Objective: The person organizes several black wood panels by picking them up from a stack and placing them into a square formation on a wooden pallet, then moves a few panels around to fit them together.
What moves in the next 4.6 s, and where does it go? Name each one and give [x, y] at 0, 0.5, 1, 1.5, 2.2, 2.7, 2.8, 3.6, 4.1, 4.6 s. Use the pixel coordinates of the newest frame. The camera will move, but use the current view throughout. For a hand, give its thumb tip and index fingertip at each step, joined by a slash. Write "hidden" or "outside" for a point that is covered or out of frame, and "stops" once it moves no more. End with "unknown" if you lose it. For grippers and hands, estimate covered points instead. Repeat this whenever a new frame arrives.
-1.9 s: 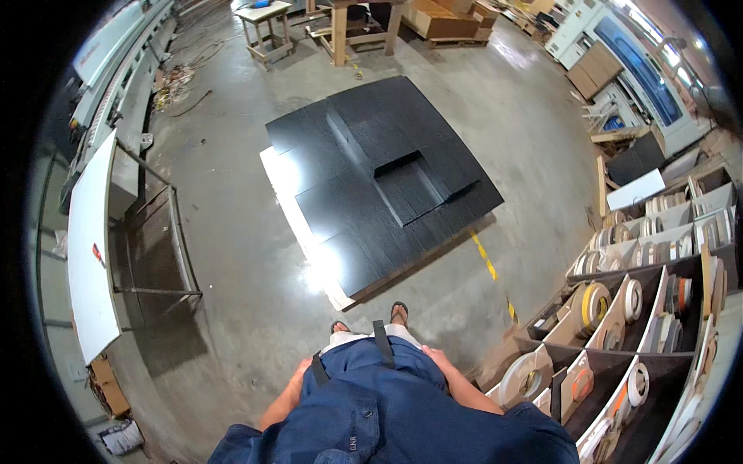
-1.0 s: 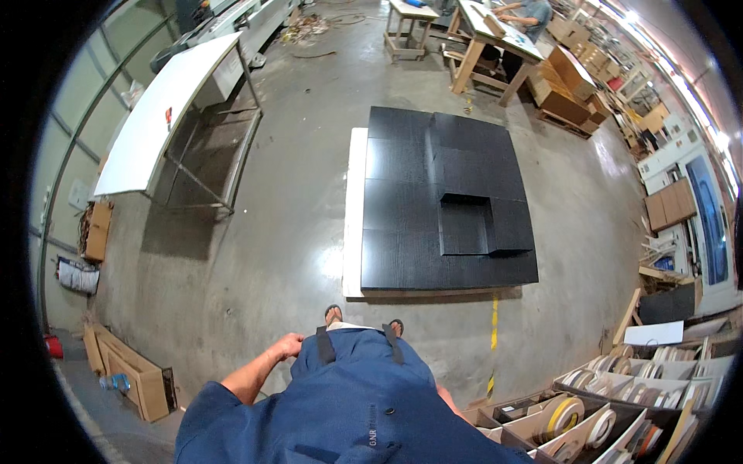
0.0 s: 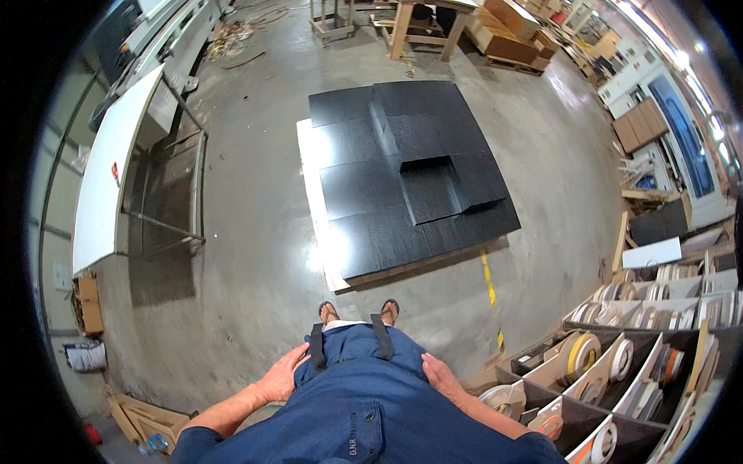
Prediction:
left hand: [312, 390]/[312, 353] [320, 379]/[330, 347] [352, 363]/[367, 334] [374, 345]/[402, 317] [435, 324]/[453, 291] [470, 326]/[473, 293] [478, 327]/[479, 294] [499, 326]/[493, 295] [495, 329]/[489, 291] [498, 330]/[490, 290]
right hand: [430, 380]/[424, 362] [436, 389]/[437, 374] [460, 383]/[465, 371] [469, 377]/[476, 367] [517, 333]/[521, 319] [538, 310]/[541, 295] [542, 305]/[544, 291] [546, 290]/[544, 279] stops

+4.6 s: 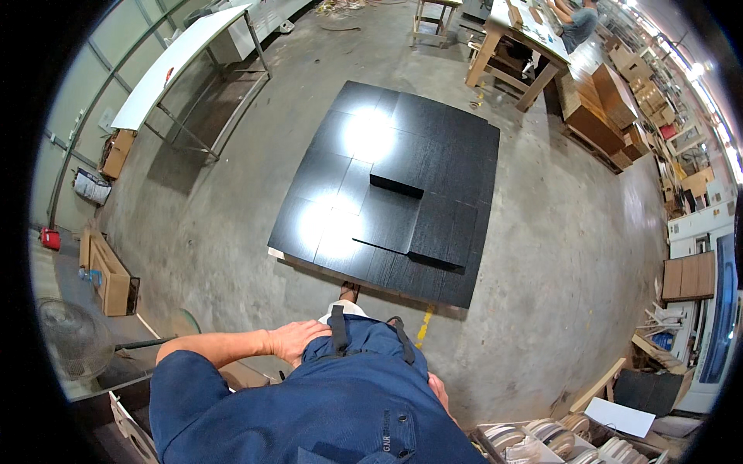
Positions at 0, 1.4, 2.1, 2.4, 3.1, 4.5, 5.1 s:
left hand: [309, 372]/[332, 333] [302, 362]/[321, 335] [300, 371]/[317, 341] [299, 373]/[316, 343] [300, 370]/[315, 345] [301, 368]/[317, 338] [305, 355]/[321, 333]
right hand: [424, 390]/[428, 377] [417, 387]/[419, 378] [415, 392]/[418, 384] [414, 394]/[417, 385] [415, 393]/[416, 385] [417, 388]/[417, 377] [414, 385]/[415, 369]

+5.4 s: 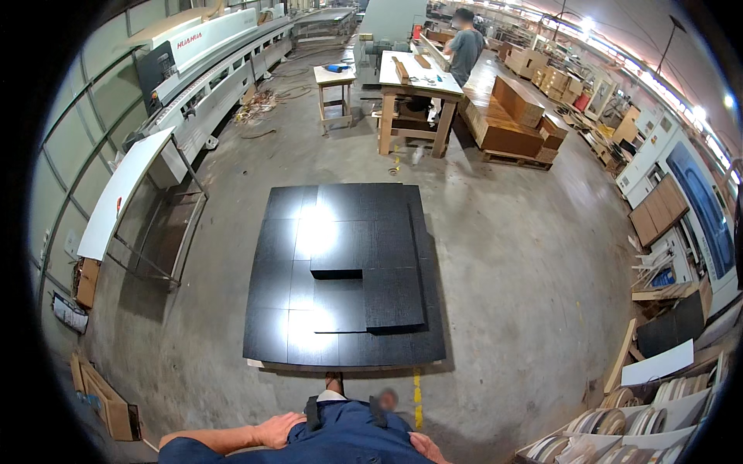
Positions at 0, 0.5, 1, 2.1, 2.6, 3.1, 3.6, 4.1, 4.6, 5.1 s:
left hand: [298, 442]/[307, 420] [296, 454]/[304, 432] outside/[295, 459] outside/[245, 456] unknown
right hand: [412, 440]/[408, 434] [408, 453]/[406, 442] [406, 455]/[394, 447] [296, 425]/[290, 417] [231, 394]/[219, 388] [211, 376]/[203, 366] [180, 357]/[173, 342] [168, 326]/[165, 314] [178, 280]/[179, 272] [155, 222]/[158, 225]

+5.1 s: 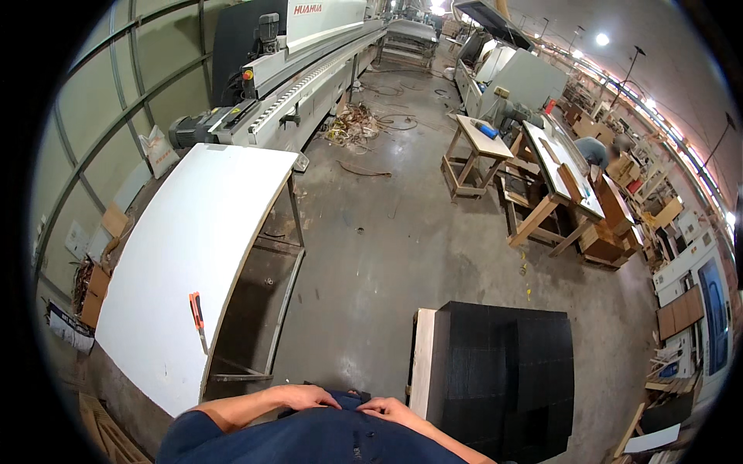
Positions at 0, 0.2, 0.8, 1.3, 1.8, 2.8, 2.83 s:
left hand: [333, 413]/[341, 410] [326, 412]/[331, 411] [332, 411]/[335, 412] [264, 378]/[270, 393] [261, 430]/[264, 441] [261, 429]/[260, 434] [261, 429]/[260, 434]
right hand: [365, 412]/[360, 408] [348, 408]/[343, 404] [347, 413]/[343, 411] [443, 435]/[428, 435] [421, 435]/[413, 435] [401, 455]/[403, 454] [401, 456]/[403, 455]

